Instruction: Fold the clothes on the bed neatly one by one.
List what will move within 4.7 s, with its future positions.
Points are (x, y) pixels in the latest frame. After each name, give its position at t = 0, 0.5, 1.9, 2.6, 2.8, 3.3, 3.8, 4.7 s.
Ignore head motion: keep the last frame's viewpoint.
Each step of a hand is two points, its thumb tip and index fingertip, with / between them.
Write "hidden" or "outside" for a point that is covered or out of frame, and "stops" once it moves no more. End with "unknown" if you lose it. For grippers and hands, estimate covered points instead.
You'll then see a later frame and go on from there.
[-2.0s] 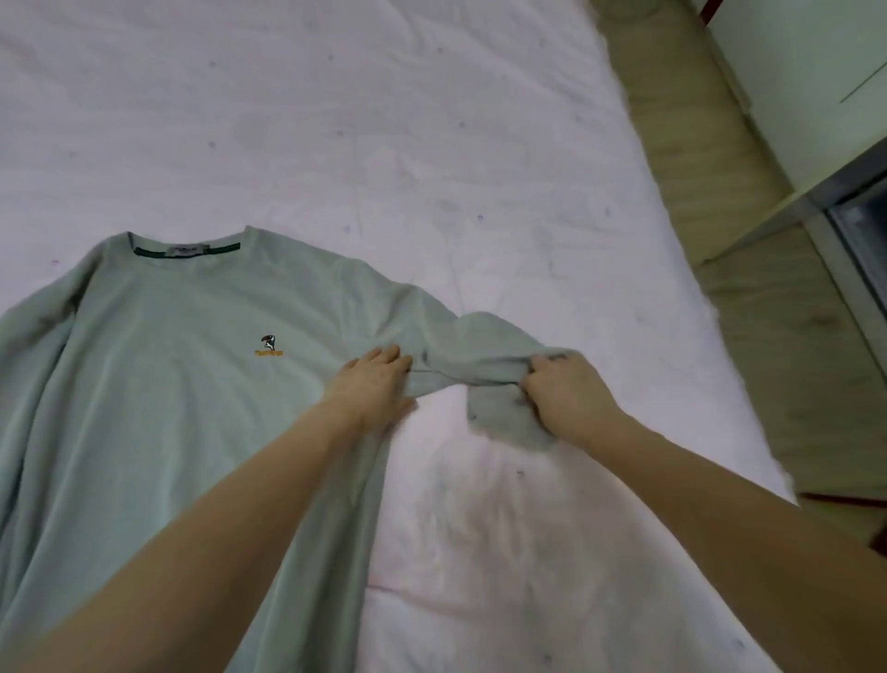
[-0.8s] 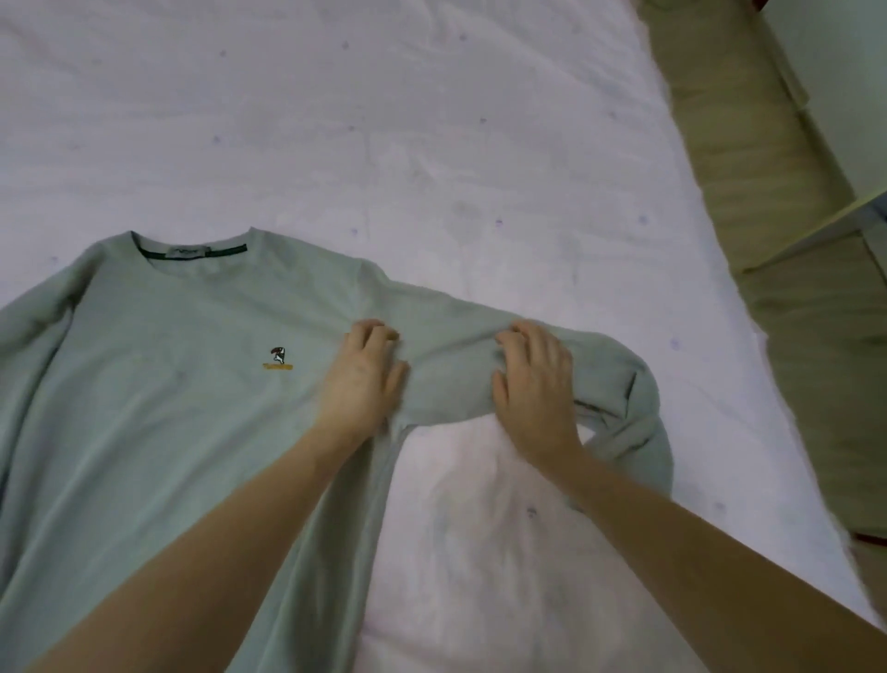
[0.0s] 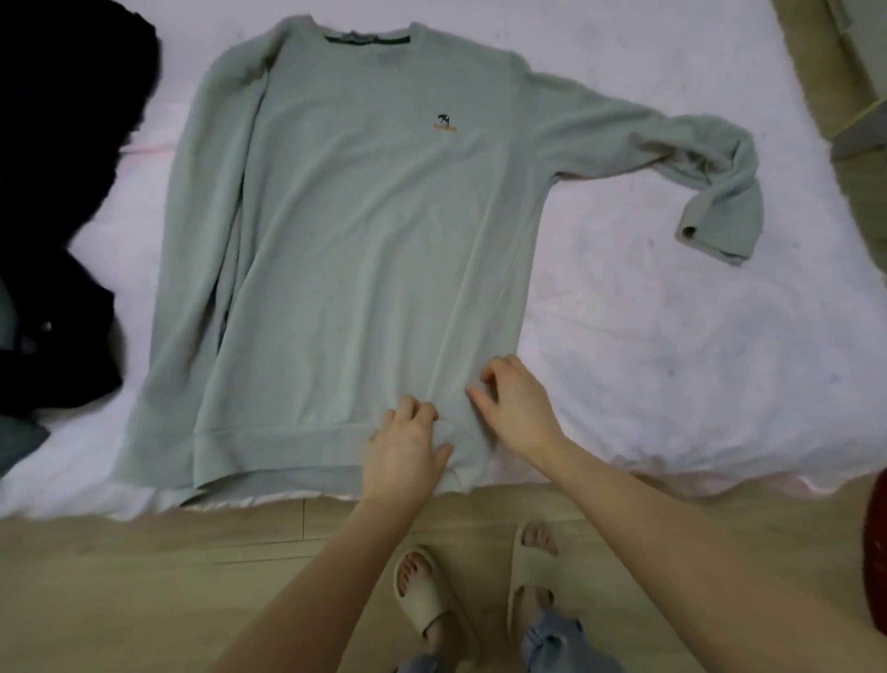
light gray-green sweatshirt: (381, 243) (385, 270) (358, 287) (182, 262) (130, 227) (251, 226) (281, 275) (237, 327)
left hand: (451, 438)/(434, 416) (519, 463)/(517, 460) (189, 439)/(171, 415) outside outside outside (207, 502)/(198, 449) (104, 528)/(122, 508)
right hand: (470, 385)/(483, 384) (537, 402)/(541, 416) (339, 431)/(344, 427) (34, 313)/(32, 284) outside (57, 271)/(60, 279) (221, 517)/(233, 449) (153, 518)/(163, 514)

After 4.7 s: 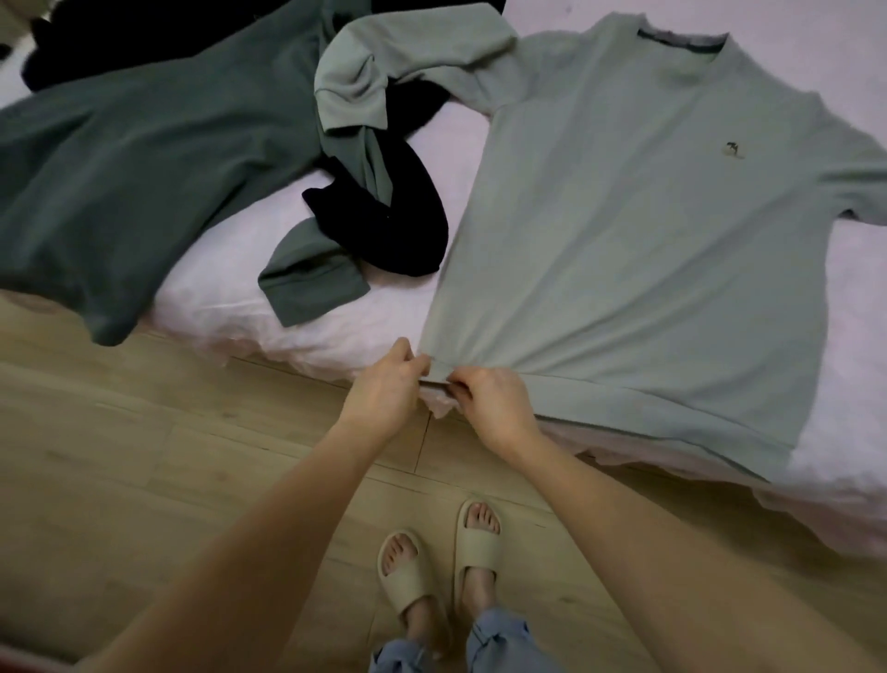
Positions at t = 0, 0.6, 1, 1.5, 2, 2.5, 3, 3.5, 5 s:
light gray-green sweatshirt: (644, 236) (638, 235) (654, 229) (679, 248) (691, 249) (702, 254) (717, 253) (683, 236) (672, 157)
left hand: (409, 376)/(420, 365) (401, 362)/(400, 346) (554, 420)/(564, 410) (580, 424)/(594, 399) (655, 448)/(667, 426) (714, 462)/(746, 415) (777, 423)/(758, 389) (720, 341)/(712, 297) (725, 52)/(713, 35)
right hand: (452, 382)/(449, 383) (455, 393)/(455, 358) (619, 442)/(628, 419) (669, 444)/(665, 418) (741, 485)/(754, 450) (770, 437)/(784, 435) (828, 423)/(831, 422) (803, 376)/(804, 356) (793, 77)/(794, 90)

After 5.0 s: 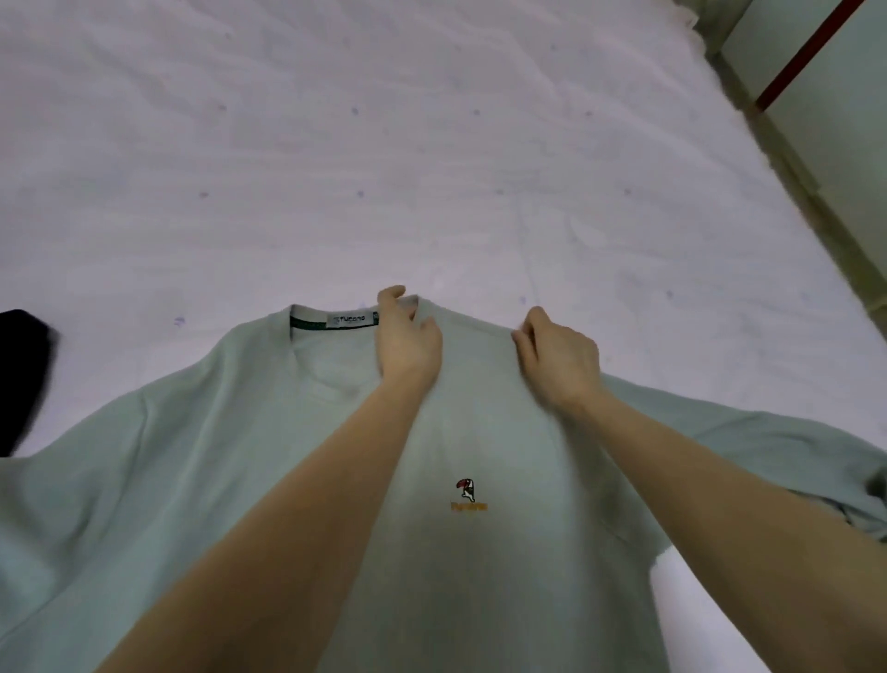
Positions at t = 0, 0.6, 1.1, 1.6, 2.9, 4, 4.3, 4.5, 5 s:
light gray-green sweatshirt: (360, 590) (380, 587) (307, 606) (282, 612) (308, 638) outside outside outside outside
left hand: (423, 316)/(404, 291) (273, 315)/(273, 305) (184, 360)/(171, 394) (166, 361)/(146, 367) (208, 397)/(192, 343) (846, 584)/(822, 512) outside outside outside
right hand: (522, 324)/(532, 333) (415, 320)/(407, 315) (286, 340)/(283, 332) (298, 312)/(279, 300) (238, 423)/(267, 367) outside/(873, 583) outside outside outside

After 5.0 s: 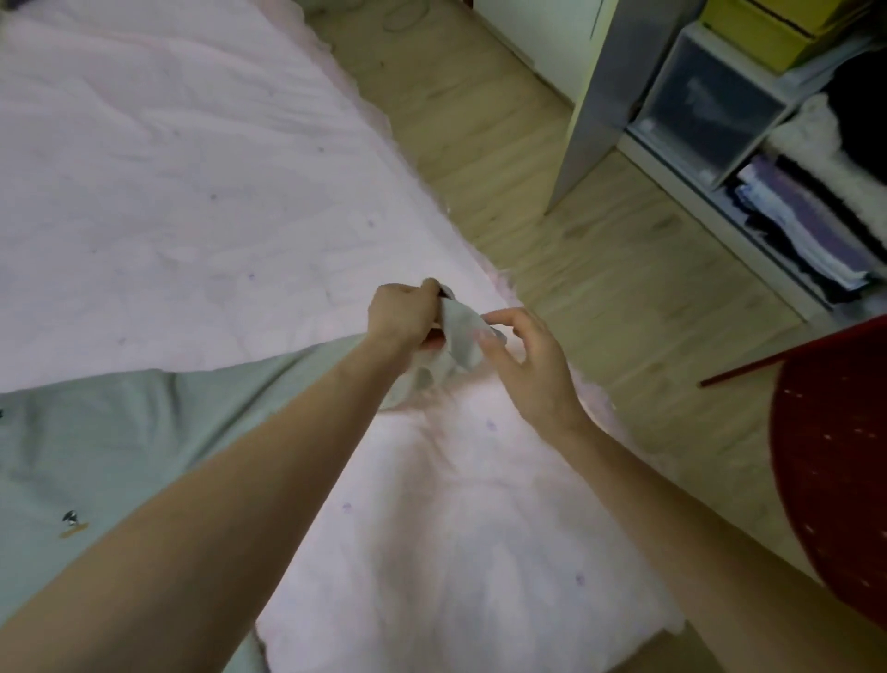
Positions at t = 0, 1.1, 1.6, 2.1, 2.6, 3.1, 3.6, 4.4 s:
light gray-green sweatshirt: (49, 562) (121, 559) (156, 556) (129, 585) outside outside outside outside
left hand: (433, 291)/(449, 311) (463, 410)/(464, 356) (469, 389)/(441, 335) (456, 339)/(456, 348) (36, 419)/(74, 432) outside outside (37, 485)/(30, 444)
right hand: (475, 331)/(479, 327) (493, 310)/(500, 327) (543, 333)/(548, 325) (528, 330)/(528, 329) (107, 435)/(83, 442) outside outside (125, 401)/(106, 381)

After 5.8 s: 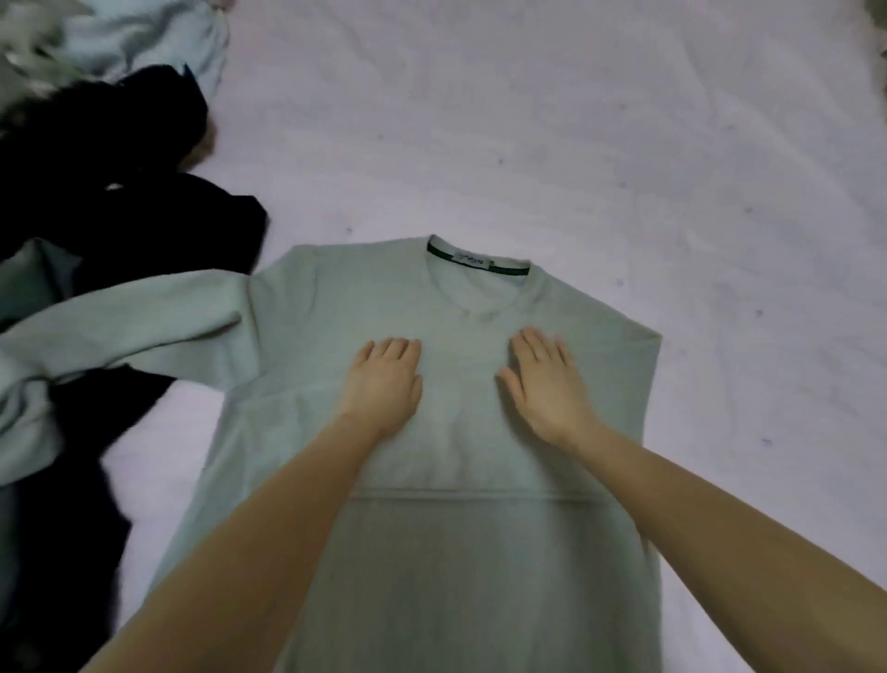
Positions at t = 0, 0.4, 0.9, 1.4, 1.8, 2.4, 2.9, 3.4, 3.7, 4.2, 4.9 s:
light gray-green sweatshirt: (443, 527) (357, 521) (164, 521) outside outside outside outside (27, 430) (63, 419) outside (341, 531)
left hand: (418, 370)/(412, 337) (30, 351)/(3, 318) outside outside outside outside outside outside outside outside (392, 333)/(391, 255)
right hand: (506, 362)/(520, 328) (169, 323)/(186, 308) outside outside outside outside outside outside outside outside (428, 266)/(418, 272)

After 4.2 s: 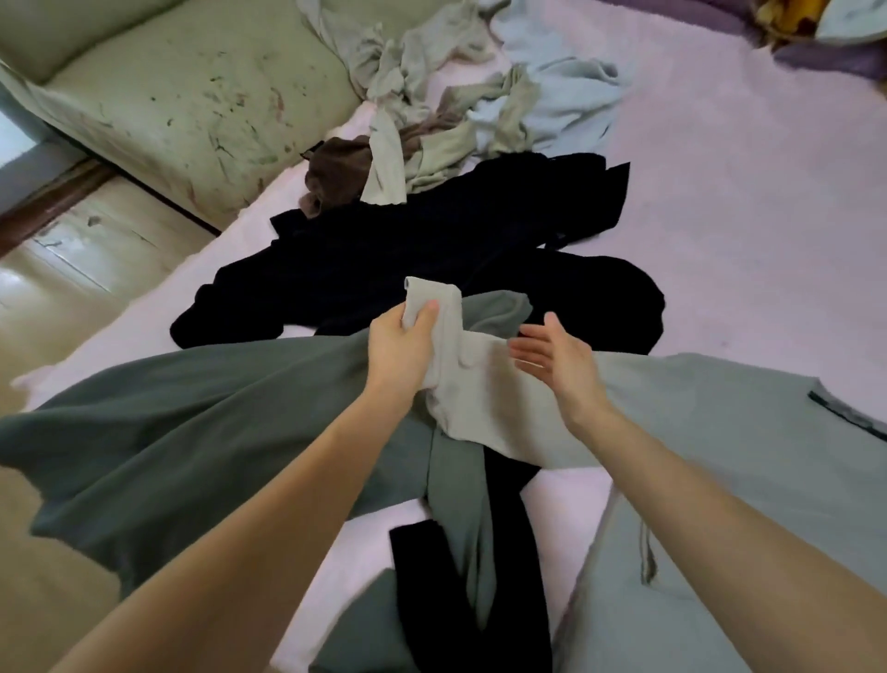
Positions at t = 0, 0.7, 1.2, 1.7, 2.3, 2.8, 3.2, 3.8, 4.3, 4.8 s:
light gray-green sweatshirt: (762, 597) outside (805, 640) (809, 657) (819, 646) (813, 647) (806, 643) (783, 642) (786, 668) (778, 659)
left hand: (428, 304)/(427, 334) outside (884, 639)/outside (833, 622)/outside (686, 427)/(692, 395) (649, 502)/(667, 498) (614, 475)/(615, 475) (776, 590)/(796, 534) (807, 634)/(814, 625) (851, 601)/(853, 551)
right hand: (544, 316)/(517, 333) outside outside outside (704, 467)/(704, 446) (699, 379)/(696, 385) (670, 368)/(670, 369) (852, 581)/outside outside outside

